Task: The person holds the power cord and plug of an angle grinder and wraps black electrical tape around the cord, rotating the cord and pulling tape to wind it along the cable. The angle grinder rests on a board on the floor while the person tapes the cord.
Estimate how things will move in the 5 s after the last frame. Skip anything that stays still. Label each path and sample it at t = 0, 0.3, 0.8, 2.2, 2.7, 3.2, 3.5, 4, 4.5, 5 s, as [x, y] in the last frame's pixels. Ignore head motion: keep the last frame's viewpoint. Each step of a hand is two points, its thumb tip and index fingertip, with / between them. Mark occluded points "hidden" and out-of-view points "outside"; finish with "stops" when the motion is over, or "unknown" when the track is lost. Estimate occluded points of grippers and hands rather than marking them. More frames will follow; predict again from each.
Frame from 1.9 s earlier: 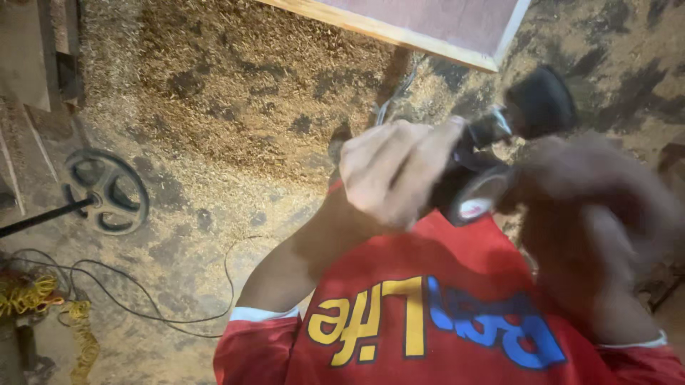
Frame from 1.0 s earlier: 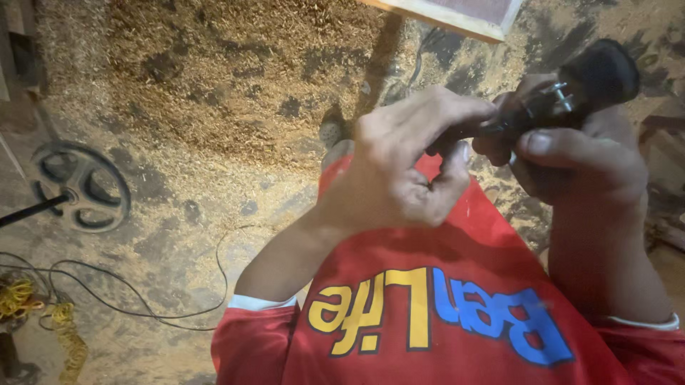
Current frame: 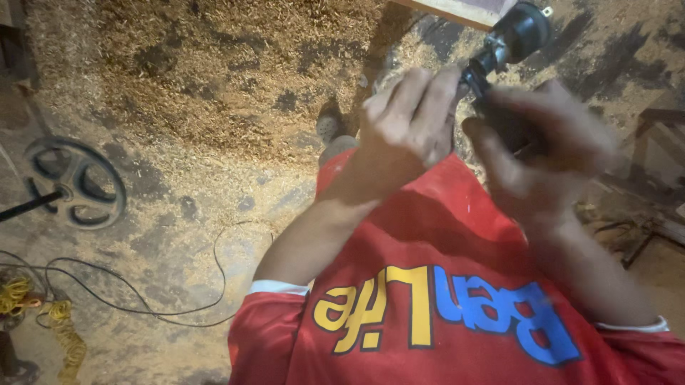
black power cord with plug: [487, 62] [500, 66] [490, 66] [520, 245] [489, 197] [504, 71] [540, 94] [511, 120] [487, 96] [436, 84]
roll of black electrical tape: [512, 126] [483, 142] [477, 140] [544, 157] [462, 134] [506, 157] [516, 166] [481, 178] [459, 156] [468, 135]
left hand: [444, 85]/[452, 60] [463, 90]/[458, 74] [452, 96]/[456, 80] [489, 222]/[501, 229] [450, 193]/[433, 180] [446, 121]/[439, 102] [458, 132]/[468, 102] [434, 142]/[472, 103] [426, 111]/[445, 77] [409, 92]/[419, 73]
right hand: [482, 122]/[501, 104] [508, 98]/[501, 107] [481, 124]/[478, 137] [594, 211]/[584, 206] [501, 147]/[452, 138] [515, 216]/[527, 164] [515, 141]/[550, 120] [507, 149]/[501, 144] [481, 119]/[475, 109] [452, 91]/[461, 123]

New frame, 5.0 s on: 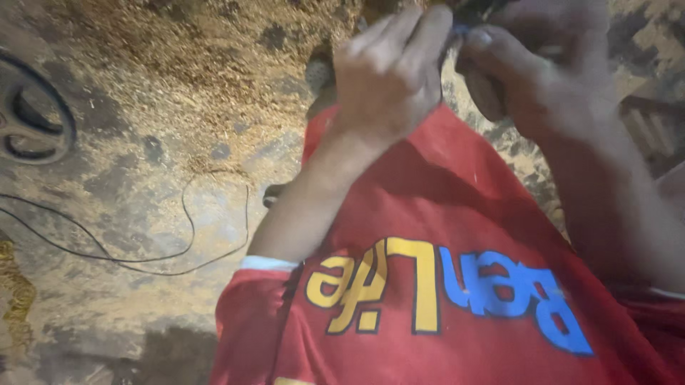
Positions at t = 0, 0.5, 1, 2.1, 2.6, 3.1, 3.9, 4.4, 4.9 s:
black power cord with plug: [462, 30] [485, 37] [572, 61] [457, 95] [446, 9] [502, 37] [423, 97] [486, 102] [664, 139]
roll of black electrical tape: [487, 91] hidden hidden [483, 35] outside [479, 102] hidden hidden hidden
left hand: [427, 37]/[444, 15] [439, 58]/[452, 94] [503, 79]/[499, 118] [433, 134]/[429, 127] [469, 47]/[453, 54] [467, 45]/[494, 14] [398, 111]/[409, 101] [470, 119]/[471, 112] [653, 141]/[643, 142]
right hand: [481, 38]/[481, 77] [485, 76]/[504, 63] [554, 105]/[526, 50] [500, 51]/outside [503, 24]/outside [488, 76]/[483, 67] [414, 114]/[415, 113] [471, 118]/[469, 124] [646, 150]/[653, 150]

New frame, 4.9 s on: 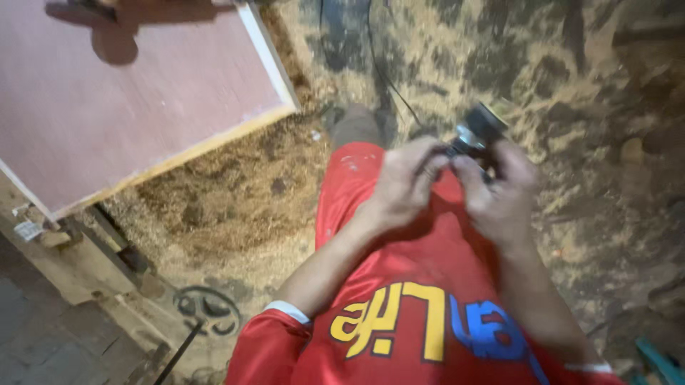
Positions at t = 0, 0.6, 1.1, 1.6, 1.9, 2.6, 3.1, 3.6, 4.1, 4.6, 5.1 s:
black power cord with plug: [466, 139] outside outside outside outside outside outside outside outside outside outside
left hand: [445, 157]/[448, 156] outside outside unknown
right hand: [461, 156]/[471, 149] outside outside outside outside unknown

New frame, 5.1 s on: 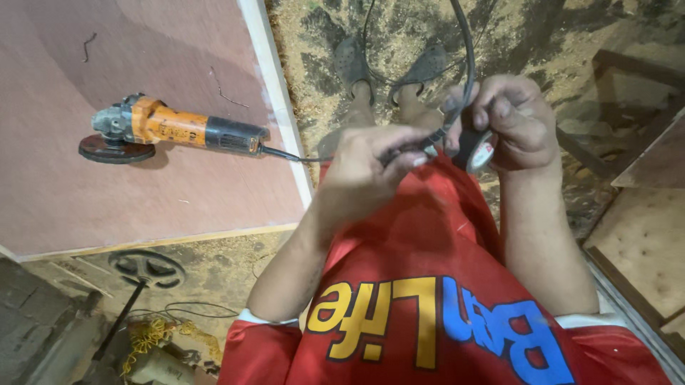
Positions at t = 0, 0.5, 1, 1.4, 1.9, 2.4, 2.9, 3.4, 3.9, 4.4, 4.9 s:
black power cord with plug: [441, 134] [428, 139] [435, 150] [433, 156] [415, 143] [415, 142] [415, 142] [404, 146] [405, 162] [414, 151] [395, 158]
roll of black electrical tape: [475, 151] [470, 153] [469, 155] [463, 161] [434, 177] [429, 182] [429, 180] [420, 154] [389, 144] [391, 135] [392, 139]
left hand: [424, 153]/[430, 138] [426, 148]/[414, 136] [411, 164]/[422, 150] [416, 169]/[426, 155] [398, 154]/[407, 141] [408, 156]/[405, 156] [409, 154]/[401, 163] [395, 158]/[388, 166] [396, 181]/[395, 177] [411, 165]/[411, 175] [399, 163]/[392, 164]
right hand: [501, 108]/[486, 130] [502, 114]/[481, 128] [506, 116]/[486, 134] [493, 124]/[475, 135] [436, 144]/[427, 153] [428, 150]/[421, 155] [420, 152]/[419, 154] [411, 161]/[416, 139] [407, 166]/[418, 161] [426, 120]/[422, 106] [395, 159]/[397, 112]

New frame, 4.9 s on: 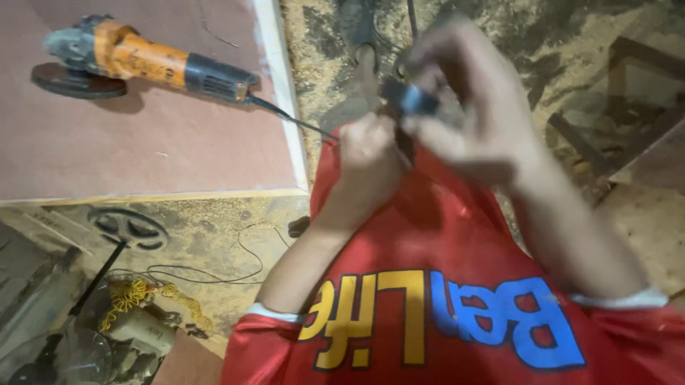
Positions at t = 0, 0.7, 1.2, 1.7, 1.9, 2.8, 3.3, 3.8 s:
black power cord with plug: [405, 126] [407, 118] [429, 136] [440, 139] [422, 128] [432, 133] [427, 123] [440, 102]
roll of black electrical tape: [410, 98] [445, 120] [383, 87] [395, 82] [400, 79] [408, 95] [443, 90] [456, 103]
left hand: [407, 133]/[401, 133] [395, 127]/[404, 150] [412, 152]/[432, 159] [434, 148]/[428, 148] [430, 142]/[424, 143] [417, 148]/[435, 157] [424, 126]/[427, 117] [424, 112]/[428, 130]
right hand: [410, 123]/[420, 64] [453, 142]/[454, 118] [436, 80]/[443, 59] [409, 100]/[407, 44] [408, 106]/[397, 35] [441, 101]/[441, 90] [438, 113]/[461, 45] [453, 121]/[454, 98]

